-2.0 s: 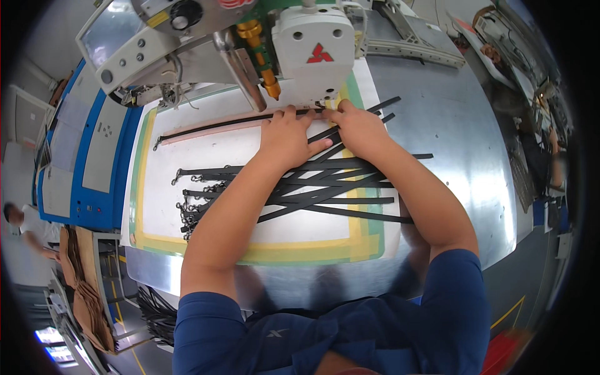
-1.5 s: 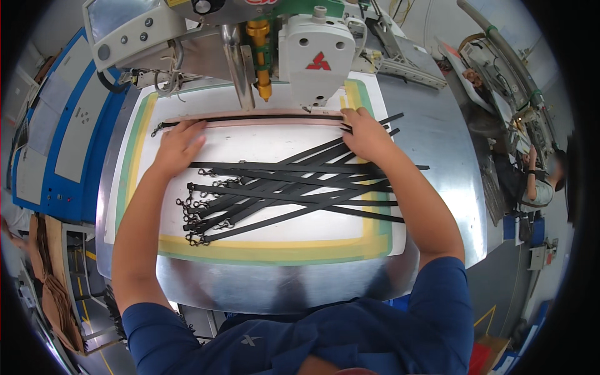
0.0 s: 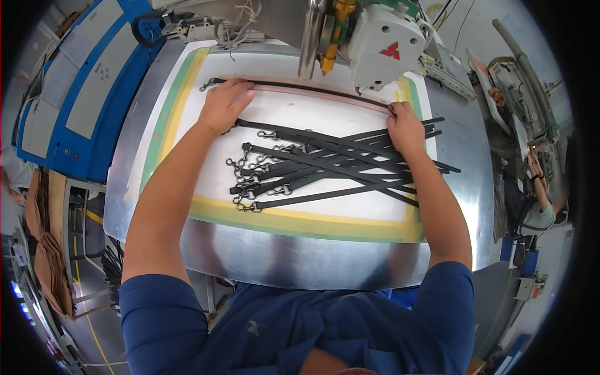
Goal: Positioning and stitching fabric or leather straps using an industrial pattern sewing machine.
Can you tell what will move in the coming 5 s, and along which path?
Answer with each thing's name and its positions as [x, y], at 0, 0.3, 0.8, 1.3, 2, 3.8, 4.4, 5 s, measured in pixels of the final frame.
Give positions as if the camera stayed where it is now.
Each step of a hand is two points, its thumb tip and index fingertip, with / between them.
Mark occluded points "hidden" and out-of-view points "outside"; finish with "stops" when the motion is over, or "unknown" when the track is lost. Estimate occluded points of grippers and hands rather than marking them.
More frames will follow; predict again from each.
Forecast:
black strap with metal snap hook: [302, 88] [336, 94] [380, 104] [417, 113] [414, 112] [413, 113] [410, 110] [407, 112]
black strap with metal snap hook: [317, 136] [317, 136] [379, 150] [380, 144] stops
bunch of black straps with hooks: [333, 165] [333, 165] [394, 167] [400, 169] stops
small black thread snips: [390, 112] [393, 111] [399, 108] [405, 105] [369, 118] [370, 113] [378, 111] [381, 110]
left hand: [252, 95]/[251, 86] [296, 101]/[291, 93] [308, 112]/[310, 92] [361, 129]/[358, 103] [338, 114]/[340, 102] [343, 115]/[342, 92] [344, 115]/[343, 93] [348, 117]/[347, 95]
right hand: [392, 116]/[393, 107] [400, 184]/[398, 130] [398, 184]/[400, 149] [394, 106]/[395, 97] [368, 116]/[359, 109] [368, 114]/[362, 106] [372, 110]/[366, 103] [372, 109]/[367, 100]

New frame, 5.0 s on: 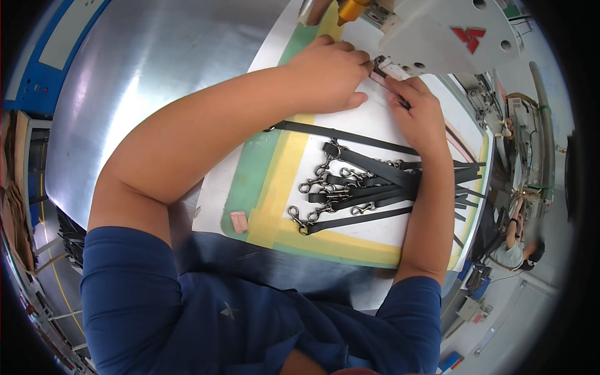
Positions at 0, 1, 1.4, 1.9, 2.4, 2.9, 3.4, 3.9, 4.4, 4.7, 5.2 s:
small black thread snips: [403, 102] [392, 98] [407, 111] [396, 105] [436, 132] [429, 132] [437, 136] hidden hidden hidden [459, 155]
left hand: [357, 95]/[364, 66] [359, 96]/[363, 66] [354, 93]/[361, 61] [361, 96]/[365, 66] [379, 106]/[373, 72] [400, 117]/[394, 89] [408, 128]/[407, 98] [424, 143]/[421, 109] [440, 160]/[440, 125] [445, 161]/[443, 128] [448, 166]/[446, 133]
right hand: [392, 97]/[389, 82] [391, 96]/[386, 82] [409, 114]/[404, 100] [398, 112]/[395, 103] [437, 138]/[433, 125] [435, 137]/[430, 127] [443, 143]/[435, 130] [451, 152]/[449, 139] [452, 153]/[448, 140] [460, 160]/[457, 146] [459, 158]/[458, 146]

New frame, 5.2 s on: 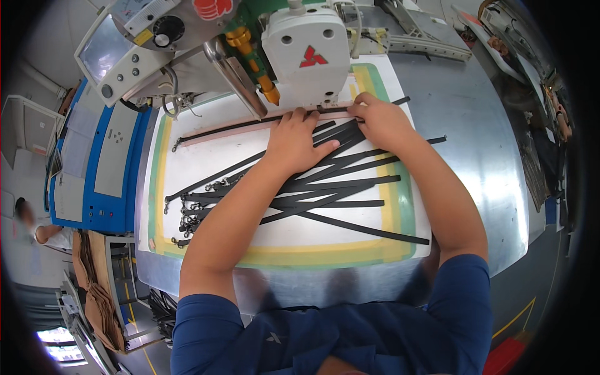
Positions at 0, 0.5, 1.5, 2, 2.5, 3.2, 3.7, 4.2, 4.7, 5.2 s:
black strap with metal snap hook: [259, 121] [261, 120] [252, 121] [240, 174] [233, 191] [259, 154] [492, 254] [533, 275] hidden hidden
black strap with metal snap hook: [247, 161] [247, 161] [247, 161] [247, 161] [247, 161] [246, 159] [240, 143] [230, 137] [250, 137] [256, 144]
left hand: [334, 145]/[314, 116] [350, 144]/[332, 114] [174, 129]/[167, 140] [149, 218]/[158, 236] [150, 245]/[161, 260] [158, 201]/[168, 213] [159, 201]/[158, 184] [161, 190]/[161, 182] [170, 189]/[168, 182] [169, 193]/[172, 186]
right hand: [362, 123]/[351, 113] [367, 126]/[358, 116] [370, 123]/[362, 113] [359, 136]/[358, 118] [347, 126]/[336, 117] [433, 79]/[429, 76] unknown

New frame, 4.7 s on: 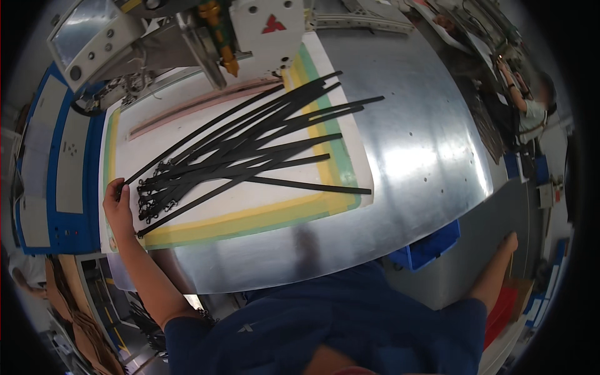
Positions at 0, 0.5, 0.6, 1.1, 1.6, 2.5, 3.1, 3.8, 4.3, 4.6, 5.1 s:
black strap with metal snap hook: [197, 129] [202, 135] [207, 135] [223, 131] [241, 115] [245, 97] [252, 95] [244, 100] [260, 97] [262, 97] [246, 99]
left hand: [125, 186]/[123, 180] [124, 189]/[126, 182] [128, 192]/[128, 184] [144, 171]/[142, 162] [152, 155]/[151, 145] [146, 135]/[148, 127] [148, 134]/[154, 127] [145, 138]/[151, 128] [145, 139]/[150, 127] [147, 140]/[151, 128] [149, 142]/[148, 130]
right hand: [512, 229]/[508, 230] [477, 158]/[478, 152] [421, 172]/[422, 150] [200, 156]/[188, 141] [173, 139]/[174, 132] [177, 120]/[165, 119] [168, 123]/[160, 125] [203, 107]/[216, 89] [320, 81]/[345, 67] [323, 76]/[331, 70] [187, 121]/[188, 114]

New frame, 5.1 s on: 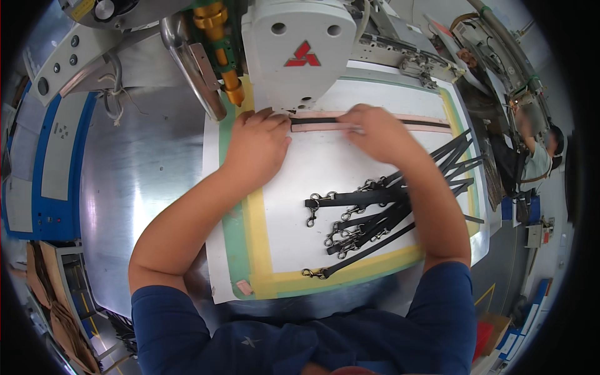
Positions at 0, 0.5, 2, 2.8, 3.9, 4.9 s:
black strap with metal snap hook: [367, 120] [369, 119] [371, 119] [373, 119] [381, 119] [373, 117]
small black thread snips: hidden [324, 141] [318, 142] [318, 140] [349, 133] [410, 131]
left hand: [287, 141]/[287, 122] [290, 149]/[290, 139] [291, 147]/[284, 121] [296, 143]/[287, 122] [307, 144]/[301, 122] [335, 146]/[318, 122]
right hand: [356, 131]/[352, 122] [327, 145]/[318, 126] [325, 146]/[317, 125] [323, 143]/[318, 127] [358, 134]/[349, 123] [417, 131]/[405, 125]

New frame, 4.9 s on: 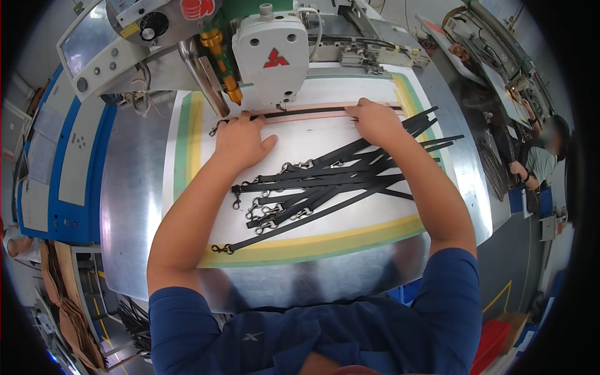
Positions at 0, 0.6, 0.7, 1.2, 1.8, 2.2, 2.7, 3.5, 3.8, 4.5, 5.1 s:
small black thread snips: [355, 119] [365, 119] [364, 119] [375, 119] [391, 118] [389, 118] [392, 119] [392, 121] [390, 117] [380, 106] [387, 110]
left hand: [271, 140]/[259, 122] [297, 138]/[283, 117] [300, 138]/[285, 117] [322, 138]/[305, 114] [342, 137]/[321, 113] [358, 133]/[339, 111] [377, 131]/[361, 109] [385, 131]/[371, 109] [293, 128]/[278, 114] [232, 136]/[225, 122] [230, 128]/[213, 123]
right hand: [362, 118]/[350, 114] [373, 118]/[364, 115] [372, 118]/[363, 115] [384, 117]/[372, 113] [398, 118]/[388, 112] [396, 119]/[385, 111] [397, 119]/[385, 110] [398, 120]/[384, 111] [399, 116]/[385, 108] [387, 111]/[382, 101] [386, 113]/[385, 106]

